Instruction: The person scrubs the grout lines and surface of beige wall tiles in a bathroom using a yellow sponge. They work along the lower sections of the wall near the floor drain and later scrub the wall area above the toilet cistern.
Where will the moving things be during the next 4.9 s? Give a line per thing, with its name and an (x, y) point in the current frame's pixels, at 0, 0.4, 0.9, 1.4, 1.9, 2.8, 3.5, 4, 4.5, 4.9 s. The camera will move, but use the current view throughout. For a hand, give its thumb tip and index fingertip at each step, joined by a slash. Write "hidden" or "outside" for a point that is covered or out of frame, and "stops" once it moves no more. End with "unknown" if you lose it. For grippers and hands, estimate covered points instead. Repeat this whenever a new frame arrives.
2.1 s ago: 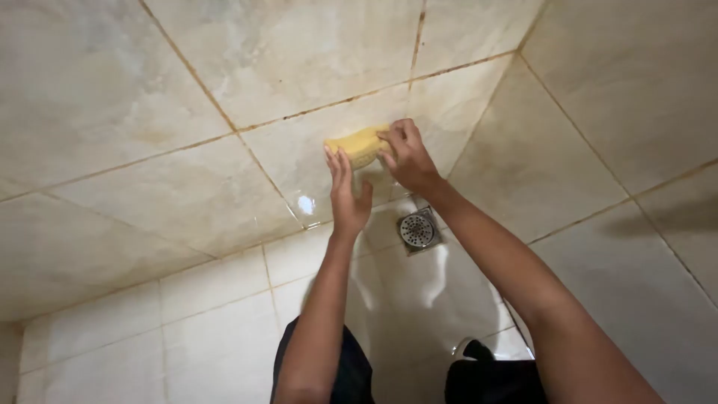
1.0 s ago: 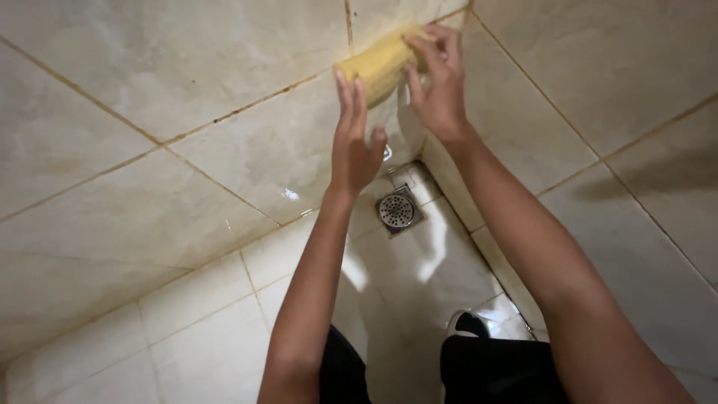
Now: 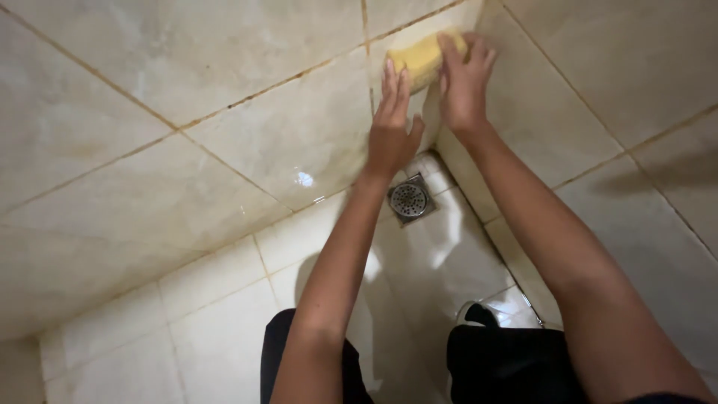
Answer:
yellow sponge: (425, 59) (381, 91) (366, 112) (303, 126) (305, 186) (290, 192) (315, 139) (349, 163) (360, 106) (373, 133)
left hand: (415, 117)/(403, 68) (390, 138)/(359, 96) (371, 160)/(340, 121) (315, 164)/(267, 139) (317, 221)/(283, 195) (307, 222)/(269, 199) (333, 187)/(285, 155) (357, 208)/(329, 171) (372, 167)/(327, 123) (372, 184)/(348, 142)
right hand: (450, 71)/(440, 34) (404, 97)/(401, 68) (387, 120)/(379, 94) (330, 131)/(328, 108) (326, 187)/(319, 180) (315, 197)/(302, 181) (346, 143)/(343, 121) (371, 166)/(364, 156) (391, 110)/(396, 86) (392, 139)/(388, 122)

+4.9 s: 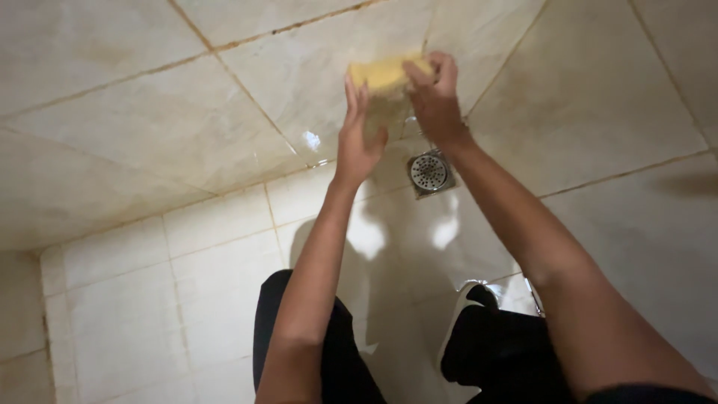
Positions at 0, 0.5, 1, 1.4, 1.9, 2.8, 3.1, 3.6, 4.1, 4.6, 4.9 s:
yellow sponge: (389, 74) (401, 75) (449, 85) (466, 56) (462, 79) (404, 87) (389, 116) (352, 120) (309, 121) (307, 152) (320, 155)
left hand: (382, 127)/(363, 78) (392, 137)/(373, 87) (439, 134)/(424, 88) (453, 123)/(440, 65) (448, 124)/(438, 82) (400, 148)/(379, 96) (385, 168)/(367, 126) (351, 157)/(316, 116) (317, 157)/(271, 126) (313, 179)/(277, 152) (337, 184)/(300, 159)
right hand: (408, 85)/(405, 64) (425, 80)/(422, 56) (466, 94)/(466, 73) (492, 65)/(496, 42) (473, 86)/(472, 69) (429, 95)/(419, 78) (409, 126)/(400, 113) (369, 114)/(364, 98) (334, 135)/(323, 105) (329, 161)/(315, 145) (345, 158)/(333, 149)

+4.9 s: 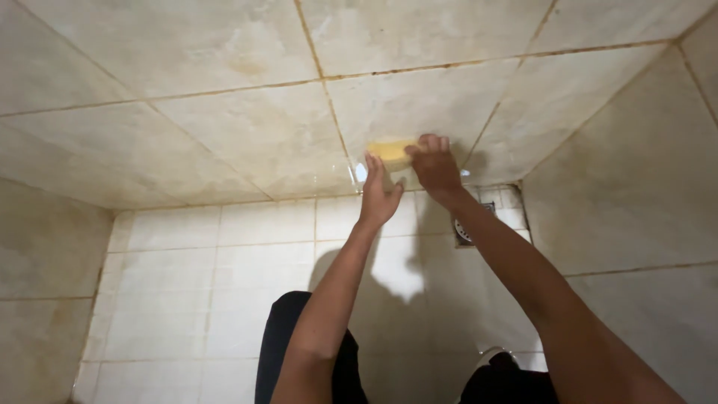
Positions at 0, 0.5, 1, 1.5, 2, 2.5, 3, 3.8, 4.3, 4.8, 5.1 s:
yellow sponge: (394, 151) (441, 111) (467, 151) (554, 93) (540, 132) (517, 149) (498, 124) (408, 132) (343, 126) (344, 162) (329, 136)
left hand: (402, 182)/(374, 152) (433, 151)/(408, 106) (457, 193)/(444, 154) (532, 157)/(522, 94) (528, 178)/(516, 129) (507, 192)/(498, 153) (487, 171)/(470, 123) (407, 174)/(382, 134) (346, 163)/(309, 128) (351, 195)/(317, 162) (332, 172)/(293, 133)
right hand: (416, 160)/(407, 149) (455, 128)/(459, 104) (484, 159)/(484, 148) (566, 108)/(579, 84) (552, 140)/(551, 132) (529, 161)/(528, 154) (513, 131)/(518, 119) (428, 146)/(421, 127) (365, 144)/(355, 120) (366, 171)/(353, 156) (352, 150)/(341, 128)

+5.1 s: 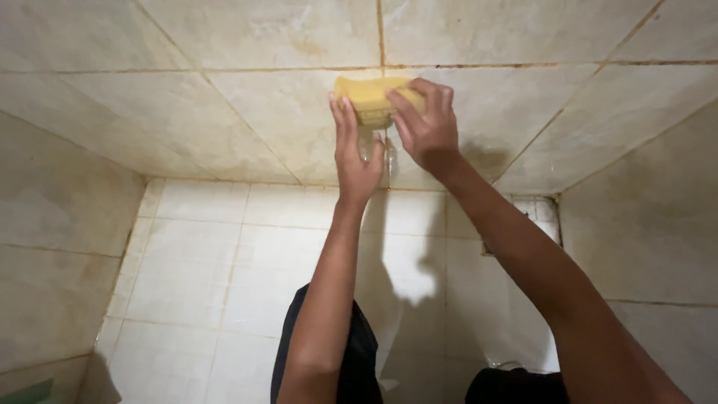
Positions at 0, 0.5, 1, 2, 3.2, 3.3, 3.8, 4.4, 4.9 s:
yellow sponge: (376, 99) (396, 146) (419, 114) (463, 143) (500, 105) (497, 98) (474, 128) (432, 120) (428, 108)
left hand: (375, 137)/(342, 93) (402, 179)/(378, 146) (413, 154)/(396, 112) (458, 191)/(447, 143) (484, 147)/(472, 98) (480, 142)/(464, 91) (459, 172)/(449, 127) (423, 159)/(406, 116) (419, 147)/(398, 104)
right hand: (396, 116)/(389, 91) (424, 153)/(406, 141) (439, 128)/(436, 108) (483, 151)/(480, 142) (519, 116)/(525, 92) (516, 111)/(522, 84) (492, 143)/(490, 119) (449, 136)/(448, 114) (446, 124)/(449, 100)

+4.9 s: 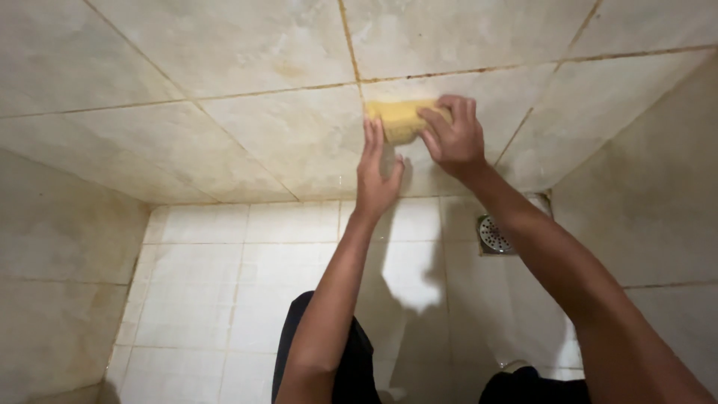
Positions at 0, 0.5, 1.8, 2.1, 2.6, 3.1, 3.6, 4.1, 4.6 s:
yellow sponge: (404, 119) (407, 154) (492, 128) (511, 112) (505, 143) (484, 124) (456, 161) (453, 143) (419, 138)
left hand: (398, 156)/(375, 116) (408, 191)/(388, 154) (477, 181)/(464, 131) (489, 166)/(479, 119) (484, 196)/(479, 147) (469, 171)/(455, 128) (443, 198)/(438, 164) (442, 184)/(427, 144) (410, 181)/(395, 143)
right hand: (422, 133)/(422, 111) (430, 163)/(417, 149) (507, 138)/(511, 118) (528, 129)/(533, 104) (519, 154)/(520, 139) (496, 140)/(501, 117) (476, 171)/(469, 159) (469, 154)/(468, 138) (440, 146)/(433, 133)

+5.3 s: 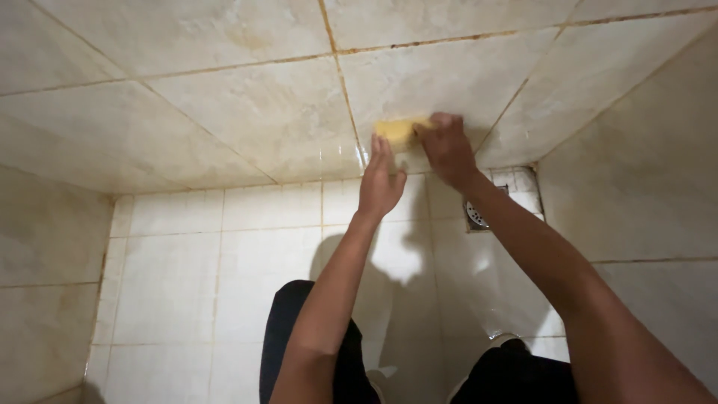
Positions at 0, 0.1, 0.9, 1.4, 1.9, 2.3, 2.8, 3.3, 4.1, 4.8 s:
yellow sponge: (403, 131) (398, 124) (382, 147) (416, 153) (445, 118) (444, 156) (450, 134) (447, 84) (393, 78) (402, 132)
left hand: (403, 167)/(381, 135) (399, 160)/(373, 126) (388, 181)/(362, 150) (420, 194)/(402, 158) (444, 163)/(424, 124) (440, 193)/(426, 158) (450, 176)/(429, 135) (437, 130)/(409, 81) (388, 125)/(355, 77) (406, 174)/(375, 135)
right hand: (423, 139)/(417, 125) (418, 128)/(411, 114) (413, 158)/(396, 143) (441, 163)/(432, 150) (466, 132)/(466, 118) (470, 163)/(461, 149) (476, 140)/(467, 126) (470, 96)/(472, 67) (417, 99)/(414, 64) (422, 139)/(414, 124)

